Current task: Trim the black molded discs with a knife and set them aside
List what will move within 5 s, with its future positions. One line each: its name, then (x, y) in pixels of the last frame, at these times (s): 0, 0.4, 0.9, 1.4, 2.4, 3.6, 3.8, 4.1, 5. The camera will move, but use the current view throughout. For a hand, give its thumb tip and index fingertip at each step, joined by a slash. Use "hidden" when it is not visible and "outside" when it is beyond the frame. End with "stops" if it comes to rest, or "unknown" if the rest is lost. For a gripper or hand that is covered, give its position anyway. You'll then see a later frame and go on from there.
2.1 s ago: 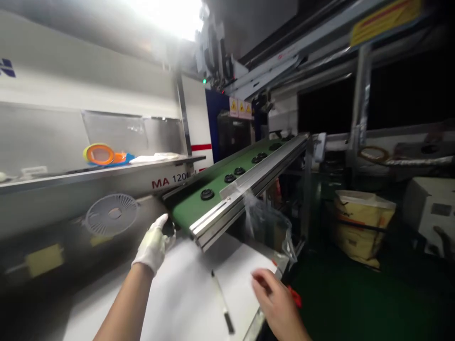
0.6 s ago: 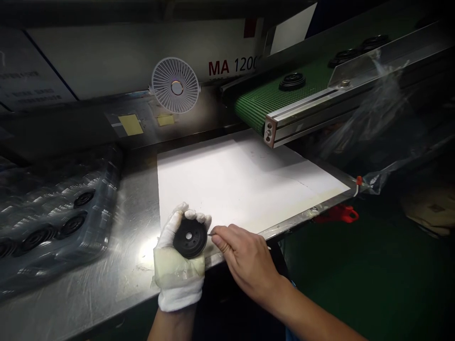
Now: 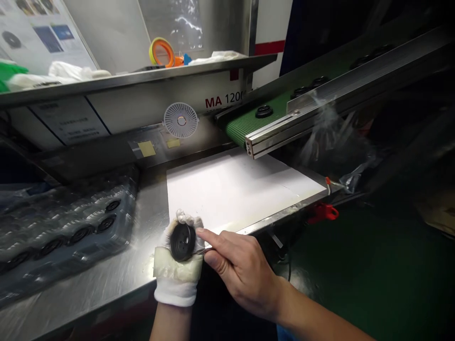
black molded disc: (183, 242) (184, 244) (193, 221) (194, 216) (193, 222) stops
white utility knife: (208, 249) (206, 236) (208, 216) (205, 224) (206, 225) (203, 225) (205, 222) (201, 227) (206, 222)
left hand: (180, 223)/(178, 215) (199, 236)/(182, 214) (189, 207)/(189, 201) (186, 204)/(187, 200) (188, 208)/(190, 199) (184, 206)/(186, 198) (184, 206)/(186, 200) (183, 205)/(182, 200) (186, 206)/(188, 199)
right hand: (208, 255)/(197, 233) (209, 238)/(209, 241) (210, 219)/(213, 225) (206, 226)/(208, 231) (207, 227)/(210, 234) (202, 226)/(206, 234) (207, 225)/(209, 231) (202, 229)/(204, 237) (207, 225)/(210, 232)

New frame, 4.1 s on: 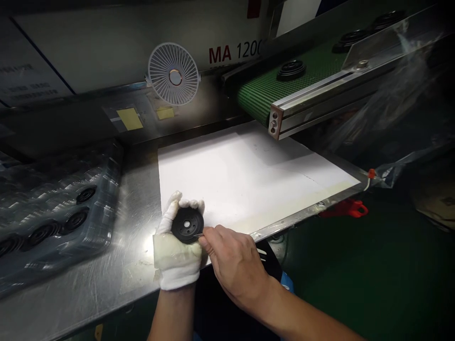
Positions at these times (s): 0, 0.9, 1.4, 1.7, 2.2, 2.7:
white utility knife: (203, 235) (210, 228) (211, 230) (204, 241) (206, 238) (207, 234)
left hand: (177, 203)/(176, 196) (181, 207)/(184, 196) (181, 212)/(187, 197) (180, 205)/(180, 200) stops
right hand: (204, 239)/(207, 246) (212, 232)/(214, 238) (212, 233)/(213, 239) (207, 241)/(207, 247) (208, 240)/(208, 246) (211, 237)/(210, 244)

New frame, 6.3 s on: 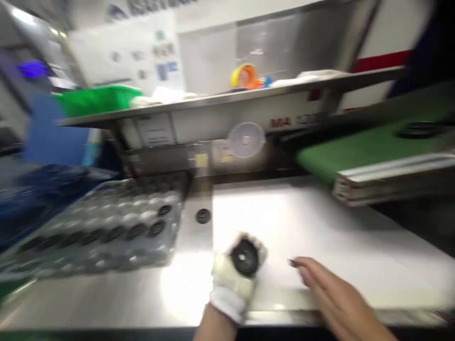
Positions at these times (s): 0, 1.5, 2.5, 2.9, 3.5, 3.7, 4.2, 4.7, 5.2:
black molded disc: (245, 258) (258, 264) (255, 264) (254, 268) (254, 270) (254, 270) (253, 269) (257, 271) (258, 271)
left hand: (244, 237)/(247, 238) (256, 243)/(255, 233) (251, 241)/(248, 235) (250, 245)/(251, 236) (251, 248)/(253, 239) (251, 244)/(251, 239) (250, 242)/(249, 238) (249, 248)/(254, 240) (252, 249)/(254, 238)

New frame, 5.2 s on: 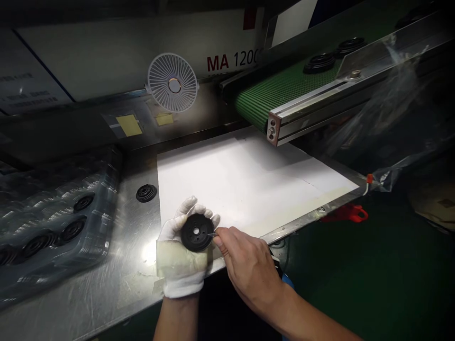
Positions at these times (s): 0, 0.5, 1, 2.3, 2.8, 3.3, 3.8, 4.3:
black molded disc: (197, 232) (197, 230) (196, 231) (198, 224) (216, 226) (211, 238) (206, 243) (207, 245)
white utility knife: (215, 235) (213, 241) (213, 239) (246, 253) (274, 234) (356, 228) (269, 245) (265, 241)
left hand: (187, 214)/(191, 201) (188, 211)/(192, 197) (185, 213)/(189, 199) (192, 209)/(189, 196) (205, 212)/(214, 198) (198, 214)/(216, 214) (186, 225)/(201, 223) (189, 225)/(202, 222)
right hand: (218, 241)/(217, 245) (216, 242)/(217, 251) (215, 243)/(214, 249) (242, 221)/(234, 240) (276, 229)/(261, 205) (296, 233)/(280, 212) (225, 239)/(227, 240) (222, 236)/(228, 242)

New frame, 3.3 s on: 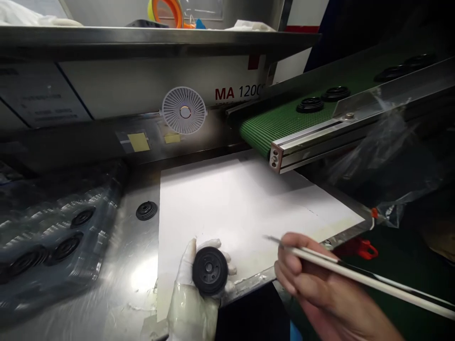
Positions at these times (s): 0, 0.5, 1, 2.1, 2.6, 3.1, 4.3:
black molded disc: (210, 270) (204, 276) (206, 278) (207, 276) (206, 265) (211, 279) (212, 294)
white utility knife: (363, 277) (272, 285) (268, 279) (270, 279) (277, 268) (267, 275) (261, 262)
left hand: (198, 241)/(217, 242) (184, 253)/(200, 251) (188, 253)/(202, 250) (186, 252)/(202, 249) (196, 250)/(205, 245) (213, 268)/(202, 265) (221, 287)/(212, 269)
right hand: (301, 276)/(283, 248) (225, 273)/(227, 274) (222, 270)/(228, 277) (226, 267)/(230, 275) (239, 263)/(241, 264) (233, 266)/(235, 269) (233, 273)/(236, 272)

